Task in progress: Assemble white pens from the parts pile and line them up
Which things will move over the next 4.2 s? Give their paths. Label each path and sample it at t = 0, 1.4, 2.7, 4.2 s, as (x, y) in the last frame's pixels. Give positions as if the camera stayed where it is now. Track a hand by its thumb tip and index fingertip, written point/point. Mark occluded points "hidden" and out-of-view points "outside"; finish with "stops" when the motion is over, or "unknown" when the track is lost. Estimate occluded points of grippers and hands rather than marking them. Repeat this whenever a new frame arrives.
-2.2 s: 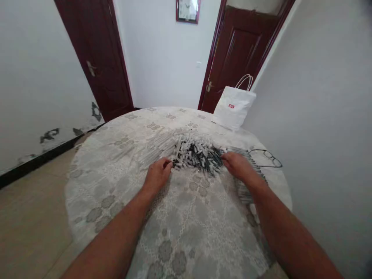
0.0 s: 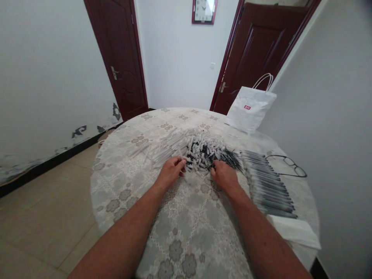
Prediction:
white pen barrel: (181, 159) (174, 152) (170, 154) (188, 166)
black ink refill: (212, 164) (202, 163) (190, 168) hidden
left hand: (186, 161)/(187, 164) (175, 152)/(179, 153) (169, 149)/(169, 152) (187, 161)/(186, 165)
right hand: (213, 169)/(215, 168) (203, 167)/(202, 168) (195, 173)/(193, 172) (196, 170)/(197, 176)

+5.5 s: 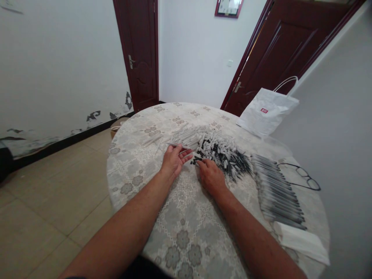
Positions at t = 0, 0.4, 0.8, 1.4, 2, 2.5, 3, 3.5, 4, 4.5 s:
white pen barrel: (181, 148) (180, 148) (182, 147) (198, 156) (199, 157) (199, 157) (200, 158) (204, 159) stops
small black pen tip: hidden (191, 158) (202, 158) (212, 163) (212, 163) (212, 164) hidden hidden hidden hidden
left hand: (184, 144)/(180, 147) (181, 143)/(179, 146) (186, 144)/(182, 147) (202, 155)/(197, 155) (203, 156)/(198, 156) (204, 157)/(199, 157) (207, 159)/(201, 159) stops
right hand: (201, 169)/(197, 162) (191, 166)/(190, 165) (203, 162)/(201, 162) (214, 166)/(213, 163) (214, 167)/(213, 164) (214, 167)/(213, 164) (218, 165)/(212, 172) (218, 166)/(213, 175) stops

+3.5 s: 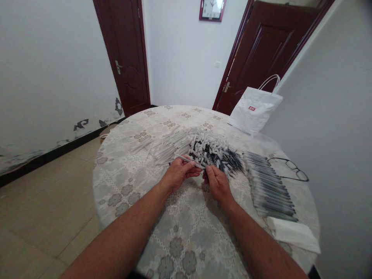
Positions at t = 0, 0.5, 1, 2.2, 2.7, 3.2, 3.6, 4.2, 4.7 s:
white pen barrel: (194, 162) (193, 163) (193, 164) (194, 164) (211, 156) (208, 157) (204, 159) (199, 160) (191, 162)
translucent pen cap: hidden hidden hidden hidden hidden (190, 163) (184, 156) (184, 156) (181, 153)
left hand: (196, 163)/(192, 162) (197, 163)/(192, 163) (197, 164)/(192, 163) (199, 166)/(196, 166) (193, 173)/(198, 167) (190, 170)/(192, 166) (187, 158)/(186, 158) (185, 154)/(182, 154) (182, 151)/(182, 154)
right hand: (209, 168)/(205, 177) (208, 169)/(205, 179) (207, 170)/(205, 179) (206, 171)/(203, 172) (224, 161)/(222, 160) (223, 161)/(220, 161) (222, 161)/(218, 162) (215, 165)/(213, 163) (202, 176)/(198, 170)

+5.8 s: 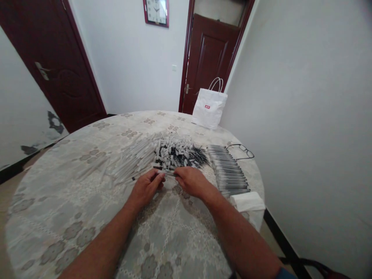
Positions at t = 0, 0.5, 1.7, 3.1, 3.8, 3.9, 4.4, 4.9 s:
white pen barrel: (168, 174) (223, 159) hidden hidden hidden hidden hidden hidden
black ink refill: hidden hidden hidden hidden (170, 177) (170, 174) (187, 159) (169, 175)
left hand: (164, 174)/(164, 180) (165, 175)/(164, 183) (144, 171)/(146, 168) (142, 178)/(143, 178) (150, 172)/(154, 170) (152, 172)/(155, 170) (152, 170)/(152, 163) (143, 162)/(148, 167)
right hand: (178, 179)/(176, 177) (229, 160)/(226, 160) (182, 171)/(181, 170) (178, 169)/(177, 165) (172, 181)/(172, 181) (174, 177)/(174, 178) (190, 157)/(195, 163) (172, 177)/(168, 177)

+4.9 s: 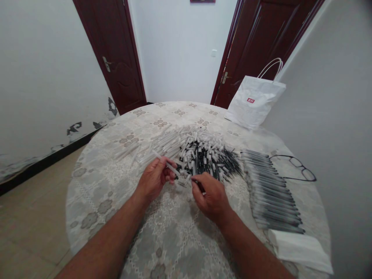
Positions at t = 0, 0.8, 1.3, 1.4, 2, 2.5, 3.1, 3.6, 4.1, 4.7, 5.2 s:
white pen barrel: (173, 169) (162, 161) (168, 163) (168, 164) (171, 169) (176, 172) (154, 160) (155, 163) (156, 162) (168, 165) (171, 166)
black ink refill: (192, 179) (186, 175) (186, 176) (186, 176) (186, 176) hidden hidden hidden hidden hidden hidden
small black pen tip: hidden hidden hidden hidden hidden hidden hidden (175, 176) (190, 175) stops
left hand: (167, 159)/(172, 164) (164, 158)/(165, 161) (170, 161)/(172, 163) (171, 162)/(173, 164) (171, 163)/(173, 164) (179, 174)/(182, 177) (151, 154)/(156, 157) (152, 155)/(157, 160) (159, 158)/(163, 161) (174, 166)/(176, 165) (177, 169)/(179, 166)
right hand: (195, 184)/(191, 181) (192, 186)/(195, 189) (194, 185)/(196, 188) (194, 185)/(196, 187) (194, 186)/(188, 179) (188, 187)/(186, 179) (181, 183)/(178, 179) (178, 181)/(180, 180) (193, 180)/(190, 176) (192, 176)/(192, 172) (190, 177)/(190, 174)

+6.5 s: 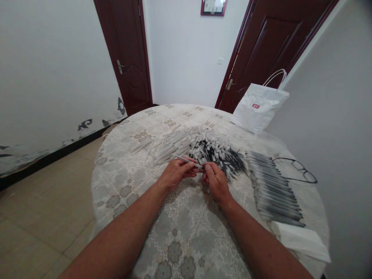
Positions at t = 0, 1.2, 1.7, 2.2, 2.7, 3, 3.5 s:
left hand: (195, 163)/(196, 162) (194, 163)/(196, 162) (194, 164)/(196, 163) (195, 164)/(196, 165) (196, 165)/(197, 165) (195, 164)/(196, 164) (185, 155)/(186, 157)
right hand: (206, 167)/(202, 169) (203, 171)/(202, 168) (202, 171)/(201, 170) (204, 170)/(202, 178) (204, 170)/(202, 177) (206, 169)/(204, 180) (207, 168)/(204, 171)

